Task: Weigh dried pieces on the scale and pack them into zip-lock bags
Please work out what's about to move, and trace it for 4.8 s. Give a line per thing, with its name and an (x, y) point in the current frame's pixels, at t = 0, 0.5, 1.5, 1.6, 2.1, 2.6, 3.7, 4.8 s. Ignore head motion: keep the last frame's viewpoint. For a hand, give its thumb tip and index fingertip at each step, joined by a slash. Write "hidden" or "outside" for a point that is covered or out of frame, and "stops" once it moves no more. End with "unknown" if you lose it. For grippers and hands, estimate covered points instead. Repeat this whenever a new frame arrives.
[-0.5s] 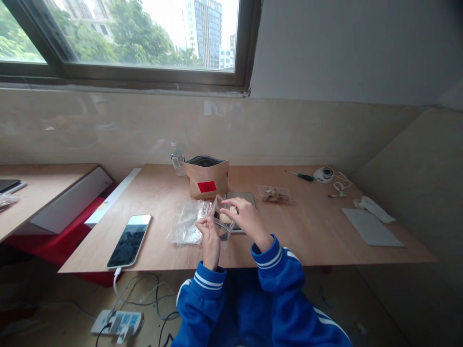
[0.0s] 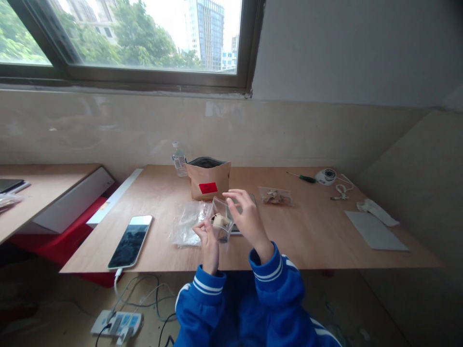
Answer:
clear zip-lock bag: (224, 220) (225, 217) (238, 224) (239, 225) (240, 229) (239, 233) (235, 240) (234, 241)
handful of pale dried pieces: (227, 220) (225, 221) (236, 228) (237, 228) (237, 231) (235, 237) hidden (234, 243)
right hand: (229, 200)/(222, 196) (229, 224)/(236, 204) (264, 208)/(254, 211) (265, 209)/(257, 212) (267, 217)/(262, 216) (263, 226)/(261, 226) (228, 234)/(228, 239) (234, 229)/(232, 236)

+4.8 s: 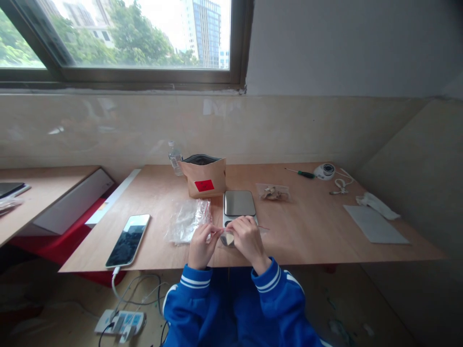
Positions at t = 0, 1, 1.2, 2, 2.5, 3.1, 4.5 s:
clear zip-lock bag: (230, 237) (235, 237) (235, 237) (239, 237) (237, 235) (253, 228) (285, 201)
handful of pale dried pieces: (229, 239) (232, 238) (232, 238) (235, 239) (232, 236) (251, 231) (288, 203)
left hand: (221, 231)/(221, 234) (220, 231)/(221, 234) (219, 232)/(220, 234) (222, 232)/(223, 232) (216, 229)/(218, 231) (218, 223)/(218, 225) (189, 159)/(186, 158)
right hand: (229, 225)/(228, 232) (233, 227)/(235, 232) (236, 227)/(237, 231) (252, 224)/(248, 229) (257, 223)/(254, 228) (275, 210)/(271, 215) (272, 209)/(267, 200)

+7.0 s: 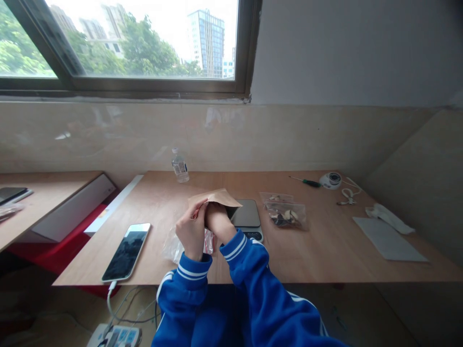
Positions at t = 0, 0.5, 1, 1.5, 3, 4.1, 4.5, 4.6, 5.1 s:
dark brown dried piece: hidden hidden (216, 207) (256, 206) (244, 205) stops
left hand: (204, 204)/(204, 200) (205, 203)/(207, 199) (207, 201)/(208, 198) (204, 200)/(191, 216) (203, 205)/(189, 205) (205, 211)/(207, 206) (206, 212)/(207, 207) (206, 211)/(207, 205) (202, 196)/(202, 193)
right hand: (203, 211)/(200, 209) (206, 218)/(211, 213) (221, 210)/(214, 209) (259, 206)/(257, 203) (229, 216)/(222, 213) (215, 214)/(209, 209) (213, 214)/(207, 209) (217, 217)/(210, 212) (243, 216)/(242, 214)

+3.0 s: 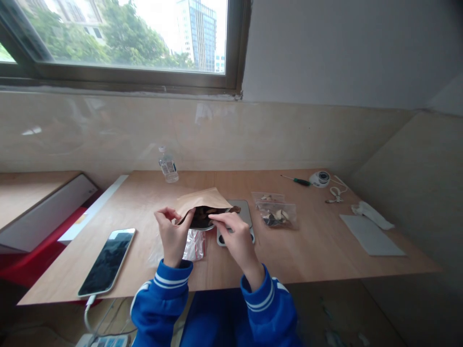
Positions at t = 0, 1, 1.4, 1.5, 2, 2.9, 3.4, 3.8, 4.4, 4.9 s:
brown paper pouch with red label: (203, 206) (203, 204) (204, 205) (205, 205) (206, 202) (204, 204) (203, 205) (202, 205) (198, 204) (186, 198)
left hand: (191, 209)/(176, 210) (193, 216)/(195, 209) (194, 217)/(195, 210) (195, 216)/(196, 209) (190, 200)/(190, 196) (190, 211)/(190, 206) (190, 212)/(190, 208) (187, 208)/(187, 204) (183, 198)/(180, 198) (166, 187)/(162, 189)
right hand: (218, 221)/(211, 217) (205, 217)/(199, 212) (203, 217)/(197, 212) (207, 220)/(199, 215) (234, 219)/(233, 216) (197, 217)/(194, 208) (196, 222)/(195, 211) (203, 226)/(194, 220) (241, 223)/(240, 215) (250, 216)/(243, 212)

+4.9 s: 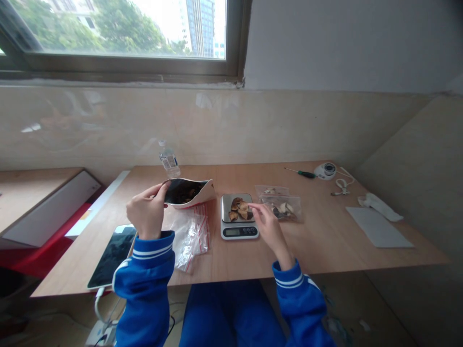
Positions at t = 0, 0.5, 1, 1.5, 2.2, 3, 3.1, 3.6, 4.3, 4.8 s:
brown paper pouch with red label: (189, 193) (190, 200) (193, 203) (192, 202) (190, 205) (186, 184) stops
dark curled dried pieces: hidden hidden hidden hidden (206, 216) (244, 200) stops
left hand: (168, 182)/(164, 184) (172, 196)/(170, 199) (177, 211)/(179, 212) (179, 211)/(181, 213) (175, 205)/(176, 204) (183, 201)/(174, 191) (196, 210)/(196, 202) (227, 225)/(237, 215) (168, 171)/(167, 158) (159, 157)/(146, 147)
right hand: (254, 210)/(247, 206) (183, 223)/(176, 215) (185, 215)/(185, 210) (181, 214)/(181, 211) (208, 224)/(212, 214) (247, 198)/(248, 198) (254, 197)/(251, 198) (246, 214)/(245, 209) (266, 227)/(256, 227) (259, 235)/(250, 238)

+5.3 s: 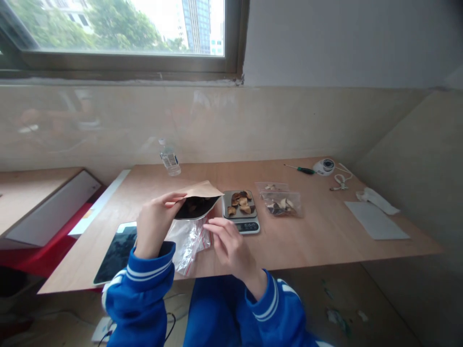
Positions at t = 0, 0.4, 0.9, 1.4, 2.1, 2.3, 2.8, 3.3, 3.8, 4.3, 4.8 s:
brown paper pouch with red label: (198, 201) (196, 201) (198, 200) (199, 198) (190, 181) (186, 180) stops
clear zip-lock bag: hidden hidden hidden hidden hidden hidden hidden (185, 230) (186, 230) (185, 234) (217, 225)
left hand: (184, 200)/(185, 197) (181, 206)/(183, 200) (186, 204)/(188, 199) (184, 203)/(184, 197) (176, 180)/(179, 171) (227, 213)/(231, 209) (229, 210)/(231, 208) (198, 231)/(205, 221) (191, 234)/(186, 223) (189, 233)/(192, 229) (219, 246)/(210, 226)
right hand: (216, 235)/(202, 225) (194, 230)/(194, 236) unknown

